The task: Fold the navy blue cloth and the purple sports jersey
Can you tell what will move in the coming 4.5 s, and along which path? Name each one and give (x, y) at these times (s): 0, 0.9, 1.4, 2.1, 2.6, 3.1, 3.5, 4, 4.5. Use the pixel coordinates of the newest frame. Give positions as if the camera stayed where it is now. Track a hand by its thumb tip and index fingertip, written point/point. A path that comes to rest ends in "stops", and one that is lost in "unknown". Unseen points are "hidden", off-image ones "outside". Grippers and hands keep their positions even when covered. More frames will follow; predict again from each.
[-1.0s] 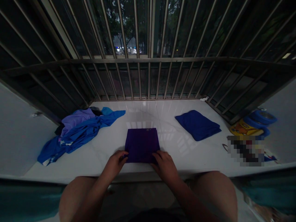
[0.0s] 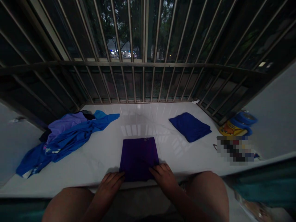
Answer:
purple sports jersey: (139, 159) (144, 156) (163, 132) (190, 123) (190, 122) (190, 118) (192, 118) (197, 123) (196, 123)
left hand: (116, 181)/(126, 178) (130, 148)/(128, 150) (147, 120)/(146, 121) (173, 119)/(171, 119) (168, 123)/(172, 118) (172, 119)/(173, 120) (177, 102)/(177, 103) (187, 112)/(187, 110) (146, 145)/(149, 143)
right hand: (154, 174)/(149, 168) (155, 148)/(155, 147) (176, 122)/(176, 123) (190, 135)/(187, 133) (184, 133)/(186, 129) (190, 123)/(191, 125) (199, 112)/(199, 115) (210, 119)/(213, 120) (181, 145)/(179, 144)

